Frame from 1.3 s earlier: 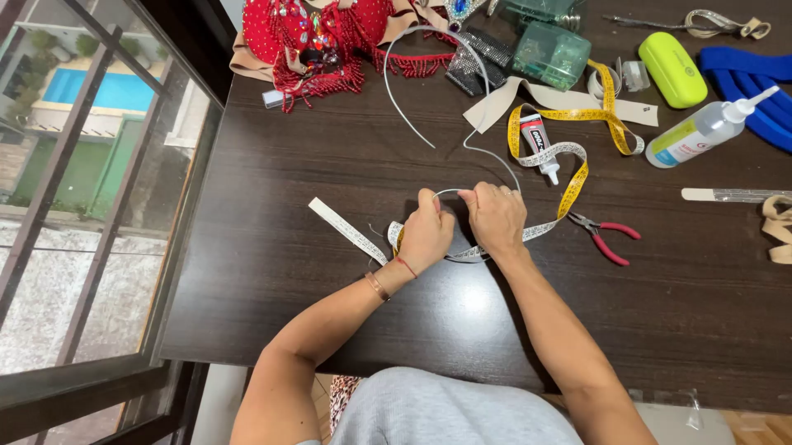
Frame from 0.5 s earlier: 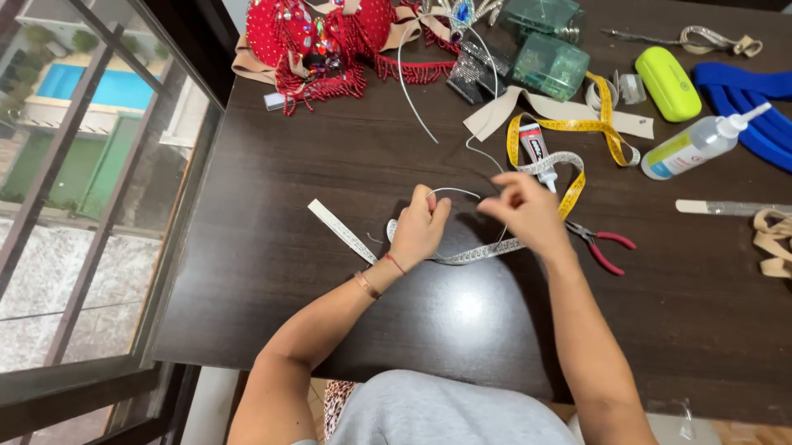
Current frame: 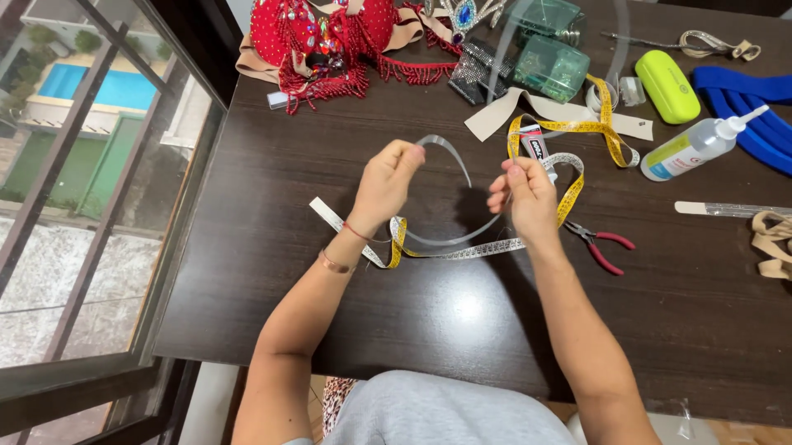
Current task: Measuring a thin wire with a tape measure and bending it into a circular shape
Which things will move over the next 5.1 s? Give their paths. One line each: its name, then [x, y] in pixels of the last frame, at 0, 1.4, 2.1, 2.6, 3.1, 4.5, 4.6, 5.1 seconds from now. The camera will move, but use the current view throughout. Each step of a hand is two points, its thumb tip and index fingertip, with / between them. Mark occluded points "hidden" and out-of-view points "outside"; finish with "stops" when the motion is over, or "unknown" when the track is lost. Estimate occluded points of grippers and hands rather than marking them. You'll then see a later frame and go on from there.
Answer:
thin silver wire: [510, 185] [511, 218] [485, 187] [487, 184] [493, 201] [499, 137] [502, 134] [510, 141]
red-handled pliers: [599, 244] [599, 244] [599, 244] [599, 244] [599, 244] [591, 232] [594, 226] hidden
left hand: [418, 147]/[423, 157] [424, 150]/[435, 162] [457, 142]/[462, 135] [456, 170]/[461, 171] [432, 179]/[437, 185] [431, 176]/[446, 185] [434, 175]/[447, 182] [452, 191]/[466, 191]
right hand: [515, 167]/[505, 165] [534, 185]/[539, 176] [491, 189]/[478, 191] [493, 188]/[482, 191] [496, 201]/[490, 203] [600, 247]/[609, 229] [590, 233]/[611, 230] [493, 182]/[492, 169]

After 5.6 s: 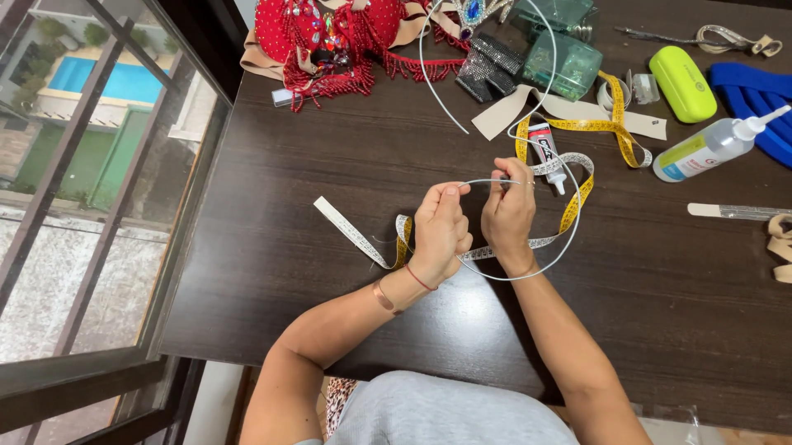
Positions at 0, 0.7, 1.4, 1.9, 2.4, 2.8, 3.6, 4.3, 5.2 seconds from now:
thin silver wire: [510, 133] [526, 130] [525, 130] [525, 128] [514, 124] [521, 215] [504, 214] [491, 196] [505, 191]
red-handled pliers: hidden [513, 184] [509, 183] [516, 176] [574, 227] [585, 228] [609, 251] stops
left hand: [451, 189]/[467, 187] [461, 181]/[478, 176] [458, 188]/[475, 182] [456, 186]/[473, 181] [425, 154]/[445, 150] [451, 173]/[465, 182] [463, 135]/[468, 127] [465, 150]/[470, 144] [394, 138]/[400, 117]
right hand: [497, 171]/[497, 161] [500, 160]/[504, 180] [508, 158]/[496, 172] [511, 155]/[505, 166] [563, 231]/[593, 229] [574, 230]/[600, 233] [506, 213]/[498, 215] [494, 193]/[486, 200] [512, 185]/[503, 193]

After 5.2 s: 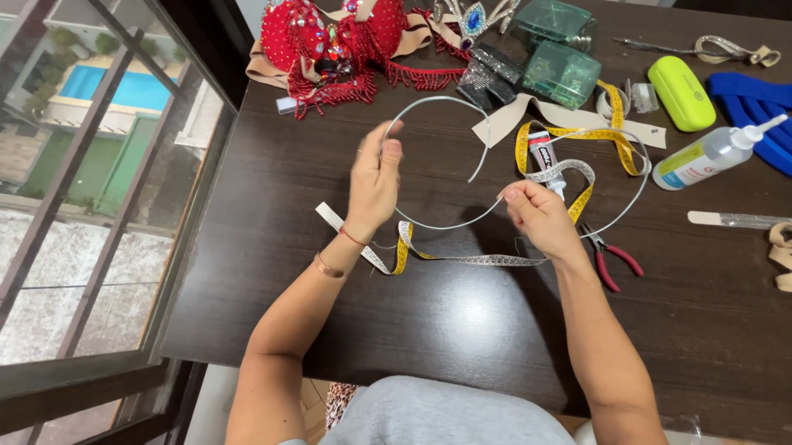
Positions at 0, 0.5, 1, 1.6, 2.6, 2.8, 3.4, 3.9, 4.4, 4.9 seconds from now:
thin silver wire: [504, 195] [514, 215] [505, 216] [488, 188] [478, 186] [474, 186] [481, 197] [501, 188] [500, 206] [492, 187]
left hand: [394, 143]/[400, 124] [392, 139]/[415, 128] [392, 142]/[411, 133] [423, 157]/[420, 141] [463, 204]/[469, 210] [462, 208]/[466, 214] [454, 179]/[447, 185] [402, 147]/[420, 148] [404, 148]/[418, 153] [385, 134]/[400, 137]
right hand: [511, 189]/[502, 198] [470, 189]/[484, 160] [466, 187]/[485, 158] [488, 185]/[482, 199] [479, 188]/[474, 188] [475, 189]/[471, 190] [485, 201]/[480, 203] [501, 156]/[471, 176] [490, 159]/[477, 195] [496, 183]/[484, 196]

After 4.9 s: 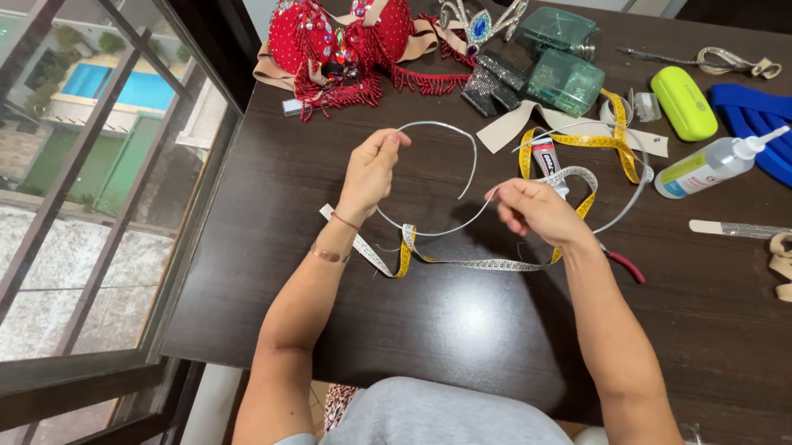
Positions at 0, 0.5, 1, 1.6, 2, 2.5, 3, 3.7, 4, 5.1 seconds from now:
thin silver wire: [496, 190] [486, 190] [488, 186] [479, 190] [476, 191] [475, 189] [475, 191] [474, 189] [475, 189] [470, 180]
left hand: [392, 135]/[406, 139] [463, 153]/[470, 151] [478, 188]/[480, 189] [465, 212]/[468, 218] [464, 208]/[460, 217] [465, 209]/[459, 220] [466, 211]/[460, 219] [462, 211]/[460, 218] [464, 211]/[462, 217] [471, 194]/[468, 193]
right hand: [501, 187]/[488, 199] [481, 196]/[485, 212] [490, 187]/[492, 208] [480, 185]/[483, 204] [484, 191]/[475, 193] [478, 181]/[474, 193] [477, 191]/[472, 192] [472, 193]/[473, 196] [472, 195]/[472, 196] [486, 207]/[475, 195]

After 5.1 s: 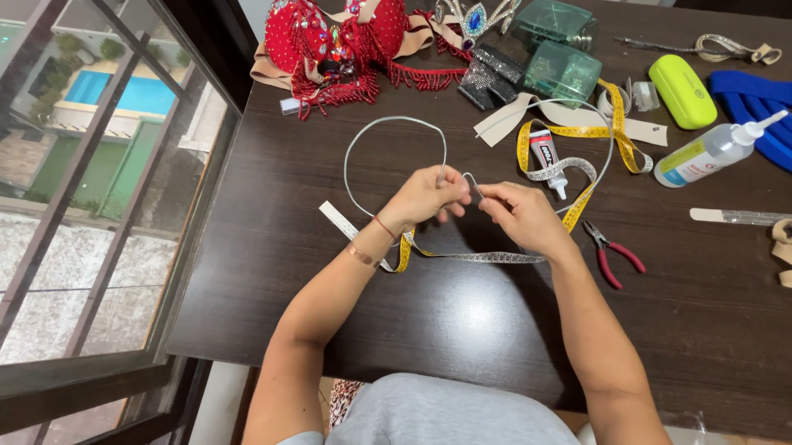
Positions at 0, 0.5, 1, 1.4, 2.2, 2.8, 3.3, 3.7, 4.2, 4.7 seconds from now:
thin silver wire: [468, 174] [467, 159] [430, 149] [405, 130] [359, 111] [396, 121] [464, 143] [471, 148] stops
left hand: [469, 188]/[466, 187] [468, 161]/[469, 167] [426, 150]/[426, 149] [402, 135]/[401, 135] [354, 114]/[358, 116] [398, 136]/[395, 129] [470, 156]/[466, 150] [478, 162]/[474, 154] [470, 153]/[470, 146] [469, 154]/[467, 149]
right hand: [484, 201]/[472, 189] [560, 172]/[521, 166] [594, 139]/[572, 183] [542, 158]/[522, 155] [377, 241]/[386, 225] [385, 223]/[395, 218] [507, 161]/[493, 179] [496, 168]/[495, 170] stops

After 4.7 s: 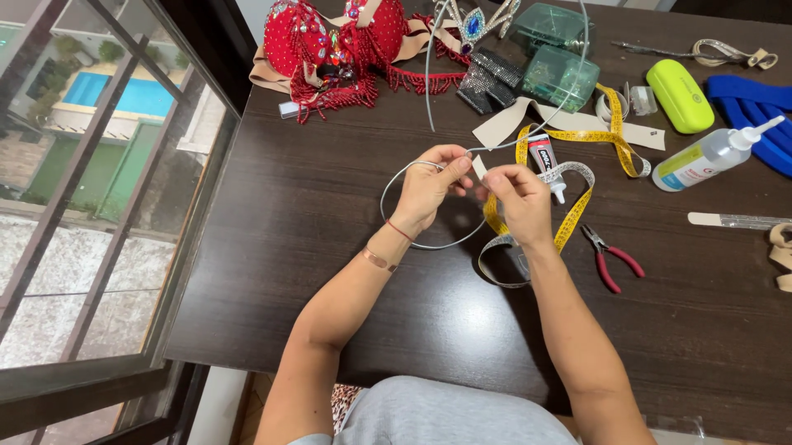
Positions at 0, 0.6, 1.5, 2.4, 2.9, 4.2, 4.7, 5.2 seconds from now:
thin silver wire: [470, 151] [478, 159] [490, 155] [413, 152] [414, 168] [458, 164] [418, 152] [447, 153]
left hand: [468, 158]/[466, 153] [475, 164]/[476, 159] [479, 172]/[470, 151] [431, 148]/[428, 164] [434, 168]/[417, 195] [483, 173]/[463, 169] [495, 196]/[476, 191] [488, 196]/[477, 191]
right hand: [490, 174]/[489, 176] [489, 182]/[478, 185] [500, 172]/[495, 177] [506, 209]/[501, 225] [495, 202]/[488, 216] [499, 234]/[491, 239] [462, 242]/[466, 248] [487, 225]/[480, 223]

